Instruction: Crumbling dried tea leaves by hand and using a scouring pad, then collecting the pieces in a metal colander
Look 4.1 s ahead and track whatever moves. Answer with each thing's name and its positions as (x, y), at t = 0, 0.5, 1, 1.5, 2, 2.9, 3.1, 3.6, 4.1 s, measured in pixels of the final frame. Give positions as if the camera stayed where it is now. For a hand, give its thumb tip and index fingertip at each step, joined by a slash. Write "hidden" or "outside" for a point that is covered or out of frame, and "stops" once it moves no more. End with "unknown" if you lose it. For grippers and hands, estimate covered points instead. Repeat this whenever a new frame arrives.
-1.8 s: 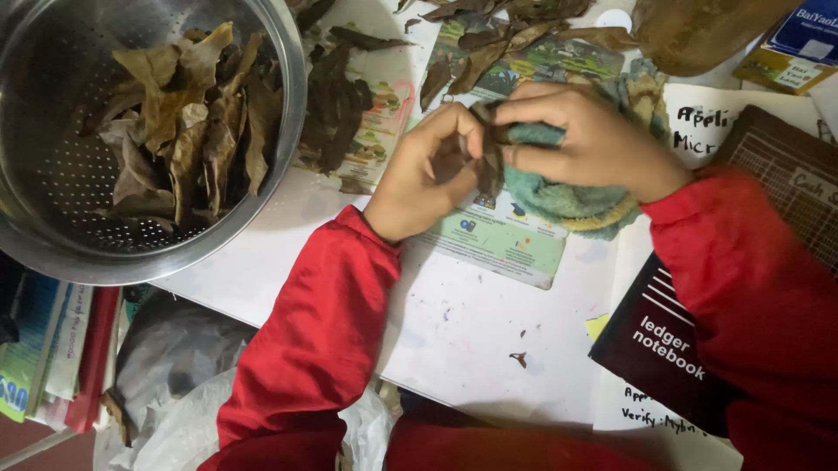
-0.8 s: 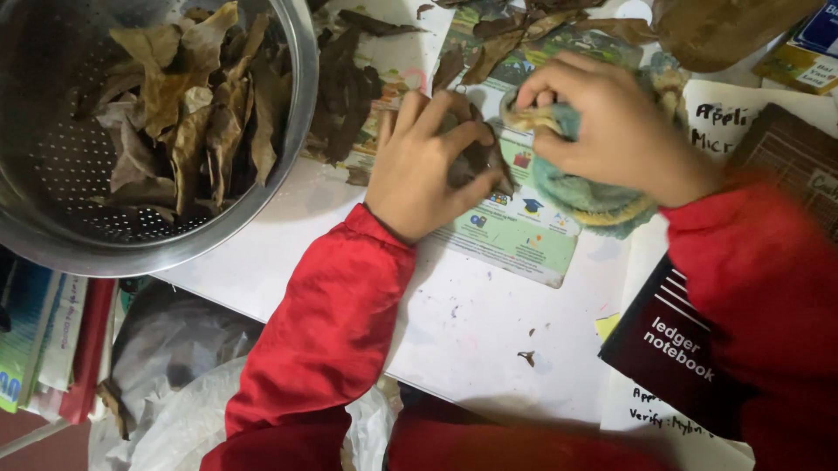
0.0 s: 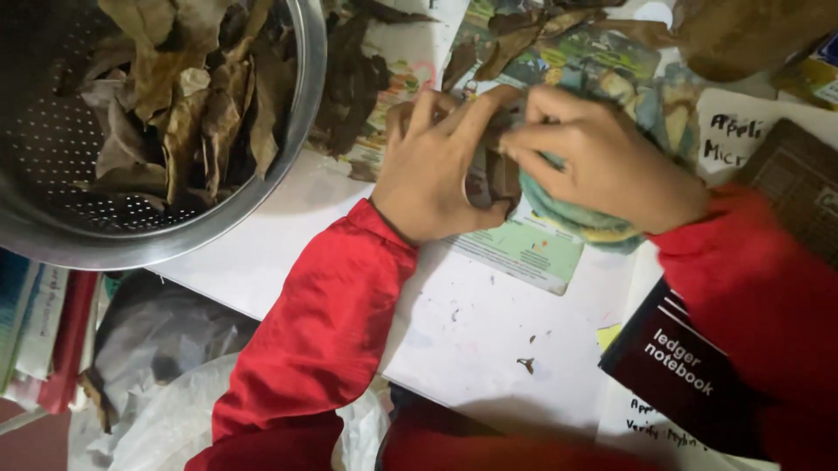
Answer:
green and yellow scouring cloth: (592, 190) (599, 179) (600, 188) (603, 185) (634, 215) (608, 215) (631, 228) (646, 217) (646, 225)
dark brown dried leaf: (500, 164) (488, 167) (500, 175) (504, 131) (524, 143) (508, 155) (509, 158) hidden hidden
left hand: (502, 206)/(511, 96) (498, 216)/(490, 72) (502, 211)/(532, 139) (501, 215)/(501, 113) (499, 131)/(491, 97) (473, 131)/(492, 104) (471, 130)/(499, 108) (484, 148)/(517, 133) outside/(161, 48)
right hand: (511, 149)/(509, 148) (505, 204)/(490, 190) (536, 118)/(520, 105) (538, 132)/(525, 116) (576, 187)/(555, 186) (545, 159)/(526, 149) (560, 197)/(546, 200) (575, 175)/(553, 173) (573, 179)/(553, 169)

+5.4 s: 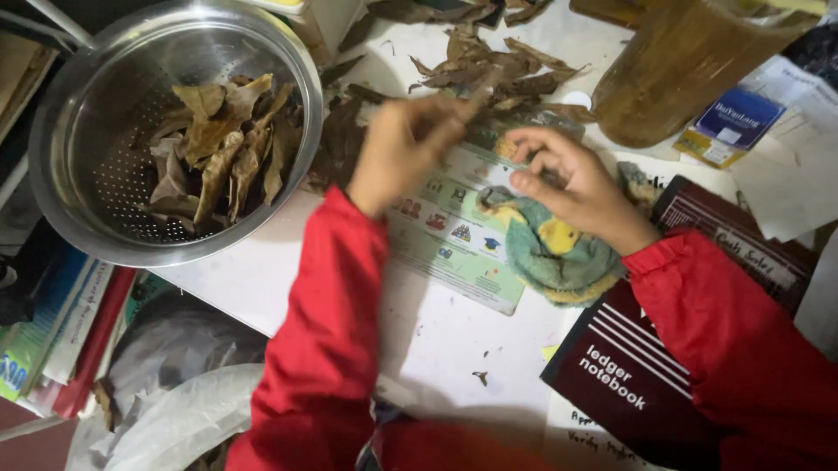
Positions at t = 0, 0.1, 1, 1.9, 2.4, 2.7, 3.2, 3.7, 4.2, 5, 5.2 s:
green and yellow scouring cloth: (560, 246) (560, 246) (560, 246) (560, 246) (560, 246) (560, 246) (562, 244) (543, 249) (537, 237) (535, 237) (527, 242)
tan dried leaf: (478, 98) (502, 124) (531, 144) (487, 188) (489, 200) (485, 212) (481, 206) (480, 196) (476, 202) (478, 182) (482, 187)
left hand: (463, 126)/(472, 119) (486, 159)/(496, 146) (515, 170)/(522, 160) (465, 201)/(471, 188) (503, 199)/(489, 185) (482, 215)/(483, 185) (472, 219)/(458, 188) (470, 216)/(467, 196) (475, 237)/(475, 183) (470, 259)/(475, 173) (468, 251)/(479, 183)
right hand: (513, 185)/(509, 135) (513, 177)/(509, 140) (514, 180)/(520, 190) (496, 204)/(502, 207) (498, 201)/(502, 198) (492, 203)/(495, 198) (524, 208)/(516, 191) (497, 227)/(476, 219) (505, 200)/(475, 202) (497, 213)/(469, 210) (482, 225)/(450, 220)

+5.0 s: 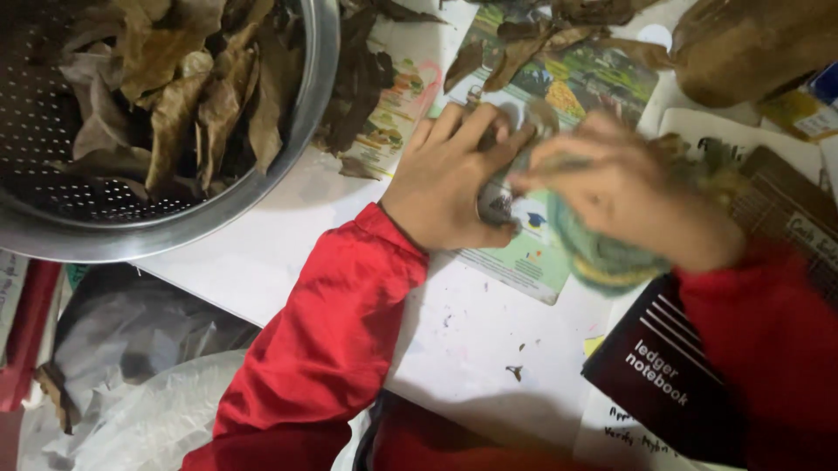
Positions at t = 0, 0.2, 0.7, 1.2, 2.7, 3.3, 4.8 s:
green and yellow scouring cloth: (609, 225) (606, 234) (606, 228) (605, 241) (615, 241) (623, 220) (625, 216)
tan dried leaf: (530, 144) (538, 152) (529, 172) (543, 152) (544, 153) (539, 171) (528, 167)
left hand: (512, 240)/(527, 130) (512, 232)/(532, 145) (515, 237)/(537, 133) (519, 240)/(538, 132) (527, 243)/(538, 132) (533, 241)/(533, 113) (524, 224)/(504, 216)
right hand: (551, 186)/(518, 181) (536, 202)/(497, 194) (563, 161)/(527, 150) (536, 208)/(510, 205) (556, 202)/(537, 201) (573, 162)/(537, 144) (593, 132)/(556, 116)

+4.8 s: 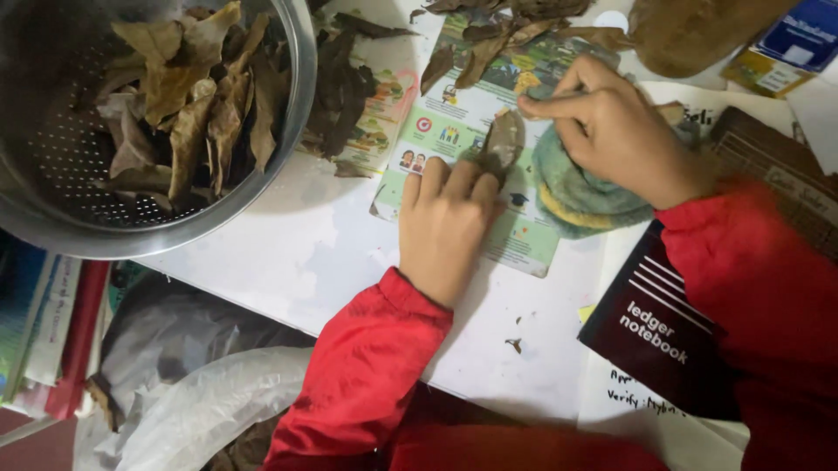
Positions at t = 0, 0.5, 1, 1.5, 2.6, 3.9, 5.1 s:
green and yellow scouring cloth: (592, 181) (598, 183) (594, 200) (584, 202) (559, 203) (533, 173) (556, 169)
tan dried leaf: (499, 147) (494, 155) (499, 151) (503, 140) (486, 138) (470, 166) (477, 147)
left hand: (502, 200)/(483, 193) (468, 190)/(453, 197) (495, 174)/(484, 178) (495, 182)/(487, 171) (489, 181)/(467, 184) (493, 238)/(474, 203) (501, 245)/(476, 209)
right hand: (557, 110)/(521, 100) (564, 106)/(525, 93) (516, 144)/(501, 111) (501, 164)/(532, 170) (508, 200)/(485, 173) (487, 120)/(466, 134) (519, 138)/(474, 147)

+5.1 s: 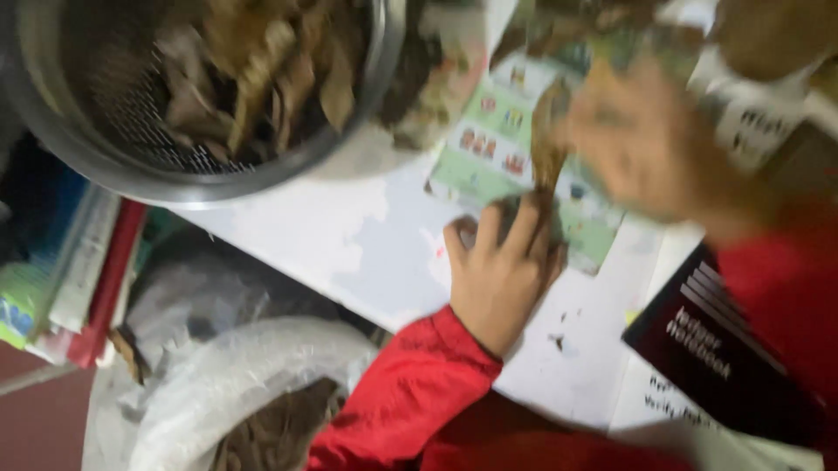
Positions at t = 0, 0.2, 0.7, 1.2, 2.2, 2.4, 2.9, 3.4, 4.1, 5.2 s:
green and yellow scouring cloth: (635, 164) (618, 179) (656, 198) (633, 138) (641, 131) (643, 131) (637, 141) (634, 140) (628, 157) (637, 156)
tan dried leaf: (549, 133) (551, 128) (537, 131) (525, 133) (234, 40) stops
small brown dried leaf: hidden hidden hidden hidden hidden hidden hidden (535, 143) (525, 156) (534, 161)
left hand: (562, 237)/(543, 198) (560, 234)/(543, 206) (553, 215)/(552, 212) (549, 196)/(543, 204) outside outside outside (543, 116)/(553, 104) (527, 197)/(541, 131) (528, 214)/(532, 113)
right hand: (598, 128)/(549, 132) (565, 162)/(523, 155) (561, 191)/(557, 199) (538, 108)/(529, 107) (548, 102)/(543, 84) (552, 99)/(550, 82) (557, 98)/(549, 84) (582, 80)/(581, 47) (542, 150)/(524, 126) (563, 128)/(546, 106)

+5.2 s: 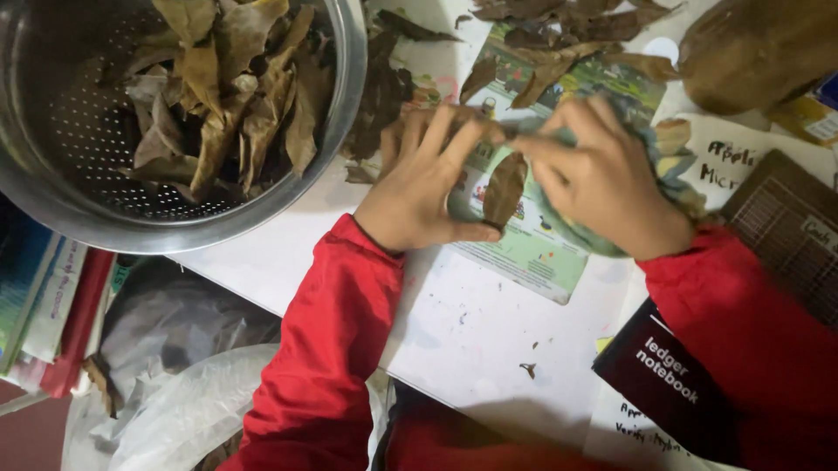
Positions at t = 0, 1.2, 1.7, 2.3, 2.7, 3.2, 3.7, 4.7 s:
green and yellow scouring cloth: (605, 186) (600, 224) (615, 209) (606, 208) (607, 202) (614, 197) (603, 194) (603, 193)
small brown dried leaf: (504, 190) (504, 210) (508, 197) (514, 177) (518, 168) (498, 173) (488, 187) (495, 179)
left hand: (501, 241)/(501, 144) (495, 247)/(516, 177) (494, 237)/(511, 156) (510, 182)/(512, 181) (492, 181)/(478, 194) (487, 191)/(476, 187) (496, 234)/(479, 206) (483, 232)/(475, 205)
right hand: (534, 156)/(516, 134) (526, 221)/(504, 213) (544, 194)/(519, 175) (549, 169)/(529, 147) (552, 160)/(535, 143) (530, 187)/(515, 167) (520, 181)/(498, 172) (529, 163)/(504, 153)

